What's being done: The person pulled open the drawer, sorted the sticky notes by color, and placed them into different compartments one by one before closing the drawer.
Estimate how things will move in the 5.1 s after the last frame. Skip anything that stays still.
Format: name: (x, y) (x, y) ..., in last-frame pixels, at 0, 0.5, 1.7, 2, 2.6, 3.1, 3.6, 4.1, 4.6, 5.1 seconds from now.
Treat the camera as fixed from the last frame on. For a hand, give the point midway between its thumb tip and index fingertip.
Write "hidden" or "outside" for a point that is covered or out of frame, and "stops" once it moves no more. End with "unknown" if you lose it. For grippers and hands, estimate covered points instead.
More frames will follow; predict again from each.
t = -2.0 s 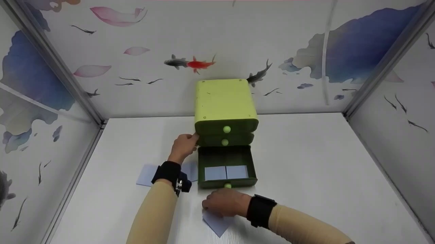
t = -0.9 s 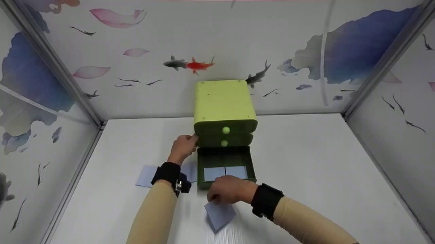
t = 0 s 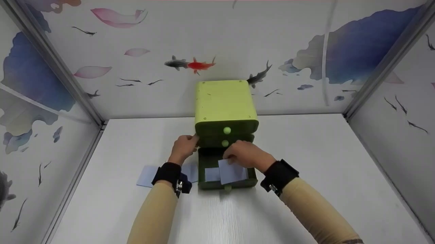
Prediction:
left hand: (202, 138) (202, 139) (202, 138) (202, 138) (202, 140) (200, 138) (187, 151) (185, 165) (190, 175) (191, 176)
right hand: (230, 164) (236, 156) (242, 167) (243, 166) (243, 161) (258, 154) (259, 141) (255, 136) stops

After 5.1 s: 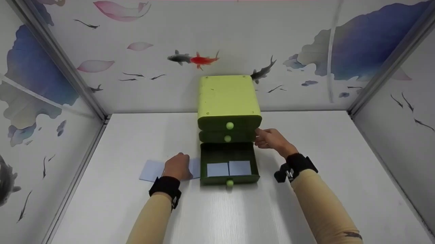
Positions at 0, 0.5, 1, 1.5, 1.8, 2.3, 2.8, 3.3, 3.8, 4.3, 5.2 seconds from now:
blue sticky note pad: (190, 169) (191, 169) (190, 172) (190, 173) (188, 174) (184, 175) (180, 170) (185, 164) (198, 159) (211, 158) (218, 166)
left hand: (193, 171) (193, 170) (193, 170) (192, 165) (191, 164) (187, 162) (183, 158) (187, 152) (198, 149) (211, 146) (220, 156)

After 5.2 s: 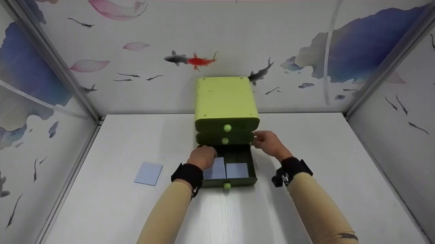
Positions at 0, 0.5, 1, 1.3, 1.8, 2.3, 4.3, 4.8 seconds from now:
left hand: (217, 158) (215, 163) (215, 162) (216, 163) (204, 159) (182, 157) unknown

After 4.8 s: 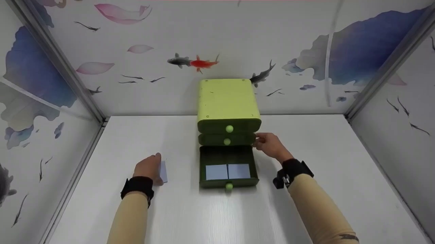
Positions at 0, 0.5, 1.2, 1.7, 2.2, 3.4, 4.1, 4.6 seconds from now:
blue sticky note pad: (156, 173) (158, 177) (167, 176) (177, 170) (196, 164) (218, 170) stops
left hand: (165, 171) (167, 166) (175, 164) (185, 157) (204, 152) (223, 161) (222, 163) (224, 159)

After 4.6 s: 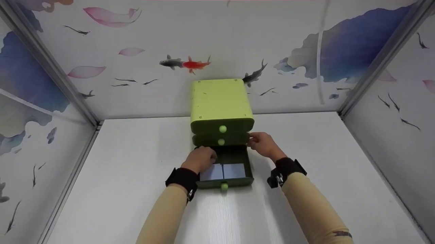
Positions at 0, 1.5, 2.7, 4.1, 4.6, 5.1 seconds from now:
blue sticky note pad: (235, 171) (235, 171) (235, 171) (232, 160) (231, 153) hidden
blue sticky note pad: (212, 172) (212, 172) (212, 172) (210, 161) (209, 153) hidden
green drawer with round knob: (223, 167) (223, 167) (223, 167) (222, 161) (221, 156) (221, 153)
left hand: (219, 159) (199, 118) (199, 119) (200, 123) stops
right hand: (250, 140) (264, 157) (227, 197) (223, 180) (222, 171) (222, 164)

